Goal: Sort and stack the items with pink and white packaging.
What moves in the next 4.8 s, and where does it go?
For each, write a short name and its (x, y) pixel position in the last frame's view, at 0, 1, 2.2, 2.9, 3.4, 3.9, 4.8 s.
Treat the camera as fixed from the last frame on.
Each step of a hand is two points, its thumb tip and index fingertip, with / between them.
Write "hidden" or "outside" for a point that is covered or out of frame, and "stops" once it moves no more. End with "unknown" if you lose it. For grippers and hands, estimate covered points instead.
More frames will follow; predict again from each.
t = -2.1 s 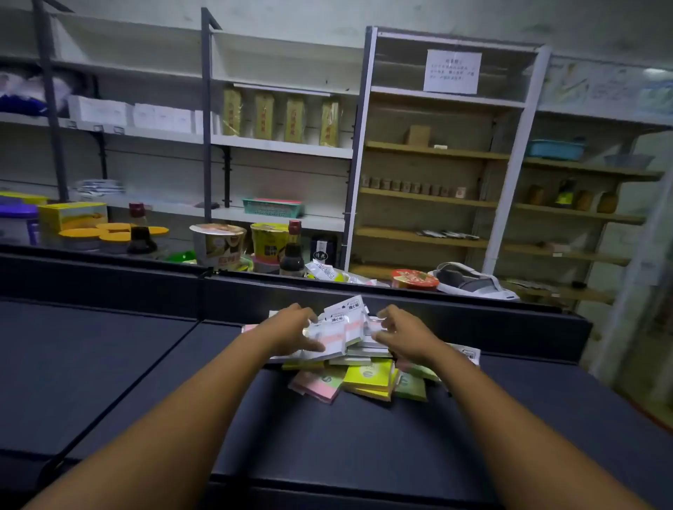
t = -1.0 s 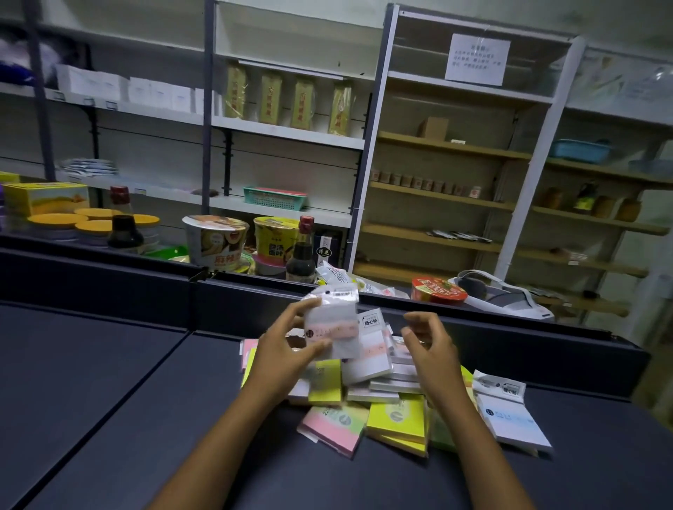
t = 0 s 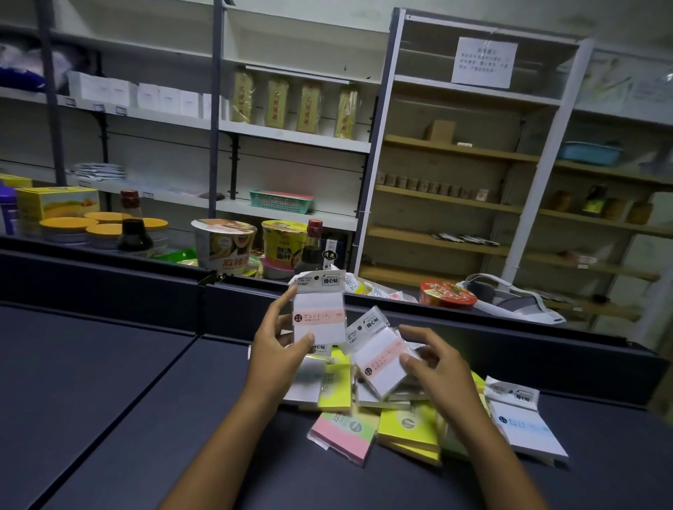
pink and white sticky note pack: (319, 311) (233, 500) outside outside outside outside outside
pink and white sticky note pack: (380, 353) (383, 457) outside outside outside outside outside
left hand: (311, 337)/(297, 289) outside/(183, 469) outside outside outside outside outside
right hand: (404, 356)/(397, 331) (410, 504)/(410, 448) outside outside outside outside outside

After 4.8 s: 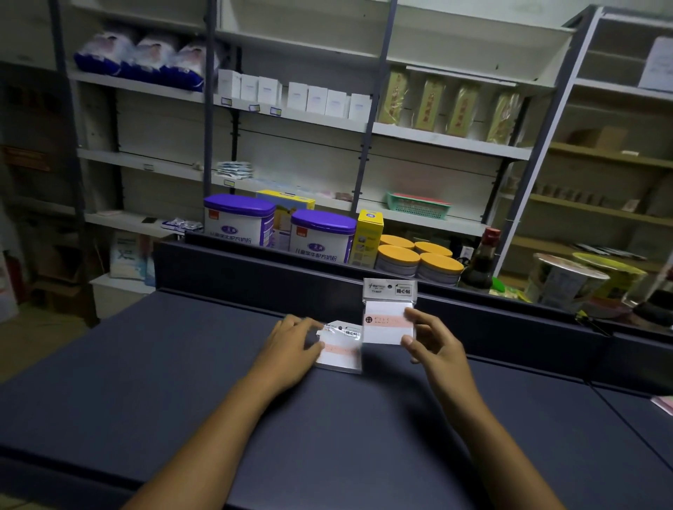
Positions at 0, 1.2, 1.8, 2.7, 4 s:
pink and white sticky note pack: (388, 313) (338, 341) stops
left hand: (322, 340)/(324, 324) (296, 331)/(293, 318) (458, 370)/(449, 346) outside outside
right hand: (403, 337)/(404, 311) (354, 356)/(353, 344) (523, 400)/(526, 373) outside outside

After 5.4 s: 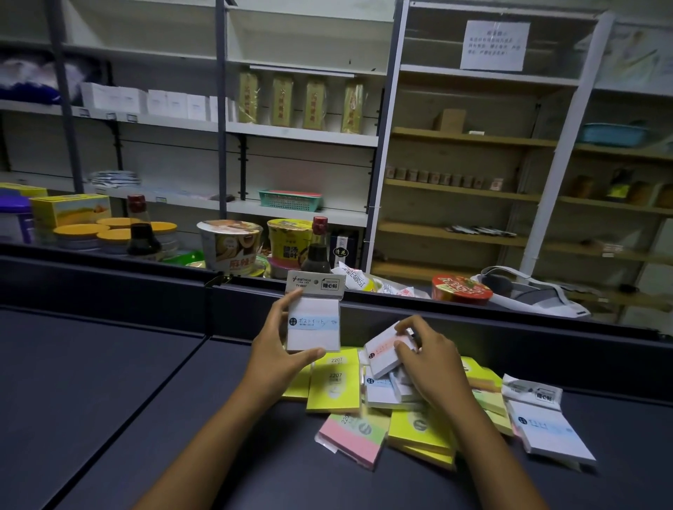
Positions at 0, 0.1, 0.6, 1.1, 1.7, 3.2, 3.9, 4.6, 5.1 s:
blue and white sticky note pack: (313, 314) (314, 316) (276, 325) (70, 332) outside outside outside outside (1, 323)
pink and white sticky note pack: (387, 349) (389, 349) (369, 340) (235, 342) outside outside outside stops
left hand: (326, 354)/(305, 293) (326, 357)/(306, 295) (277, 367)/(262, 299) (56, 390)/(34, 296) outside outside outside outside outside
right hand: (397, 340)/(394, 332) (402, 338)/(394, 332) (394, 345)/(385, 324) (231, 373)/(230, 330) outside outside outside (14, 304)/(45, 296) (20, 303)/(49, 294)

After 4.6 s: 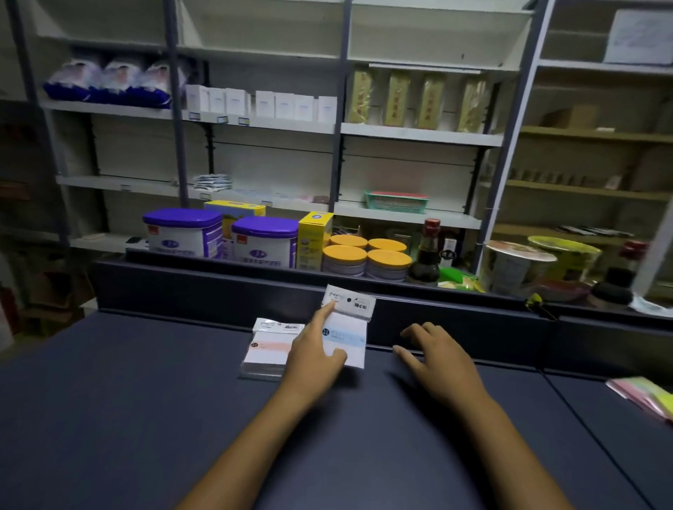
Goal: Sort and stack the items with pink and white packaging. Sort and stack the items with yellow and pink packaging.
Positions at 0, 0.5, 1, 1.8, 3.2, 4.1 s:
blue and white sticky note pack: (345, 329) (355, 360) (355, 352) stops
left hand: (336, 353)/(337, 301) (347, 364)/(344, 339) (376, 360)/(370, 342) outside outside outside
right hand: (396, 344)/(402, 332) (394, 342)/(401, 330) (427, 372)/(434, 351) outside outside outside

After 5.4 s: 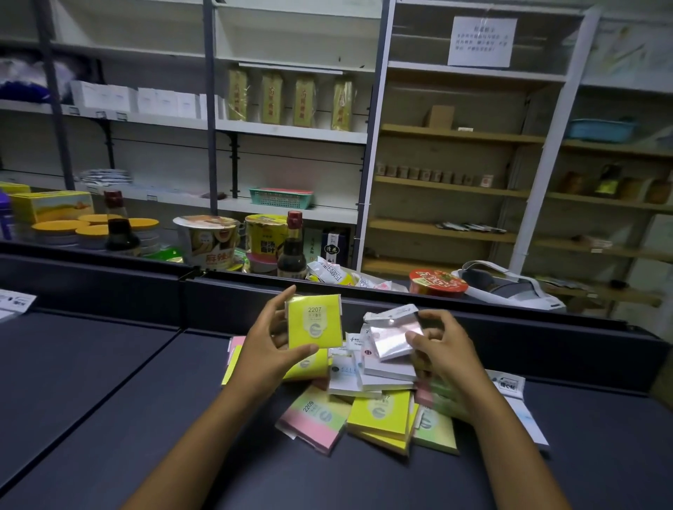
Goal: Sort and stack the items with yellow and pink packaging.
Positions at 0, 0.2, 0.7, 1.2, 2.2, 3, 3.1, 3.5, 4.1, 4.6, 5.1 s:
yellow sticky note pad: (314, 321) (305, 326) (72, 356) outside outside outside outside outside outside outside (31, 323)
pink and white sticky note pack: (393, 332) (396, 317) (249, 338) outside outside outside outside outside outside stops
left hand: (317, 351)/(299, 289) (307, 357)/(287, 295) (57, 406)/(13, 328) unknown
right hand: (408, 334)/(416, 316) (407, 330)/(410, 316) (264, 368)/(267, 335) outside outside outside outside outside outside (22, 306)/(53, 292) (44, 305)/(64, 296)

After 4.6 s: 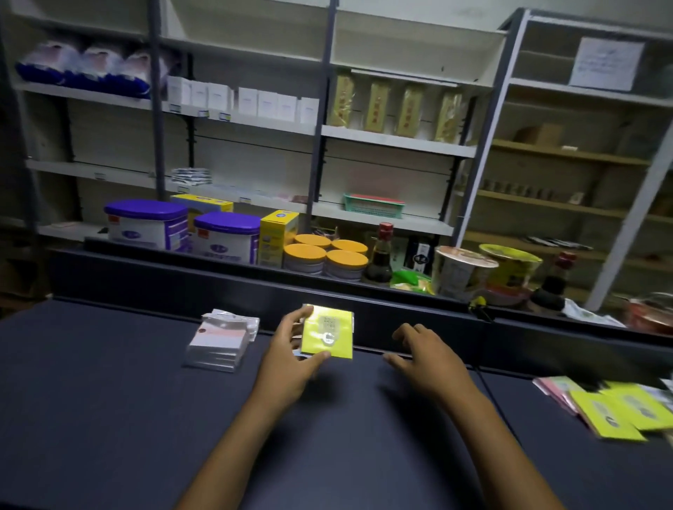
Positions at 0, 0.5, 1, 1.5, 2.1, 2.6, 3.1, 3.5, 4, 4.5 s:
yellow sticky note pad: (328, 332) (361, 363) (368, 368) stops
yellow sticky note pad: (638, 405) (638, 405) (638, 405) (638, 405) (638, 405) (638, 405) (638, 405) (638, 405) (647, 407) (651, 385)
left hand: (327, 357)/(313, 310) (362, 377)/(350, 336) (367, 373)/(353, 342) (378, 381)/(370, 352) outside/(668, 486) outside outside outside/(667, 393) outside/(612, 380) outside/(652, 367)
right hand: (383, 350)/(393, 333) (397, 348)/(402, 338) (395, 354)/(399, 345) (456, 399)/(462, 382) outside outside outside outside outside outside

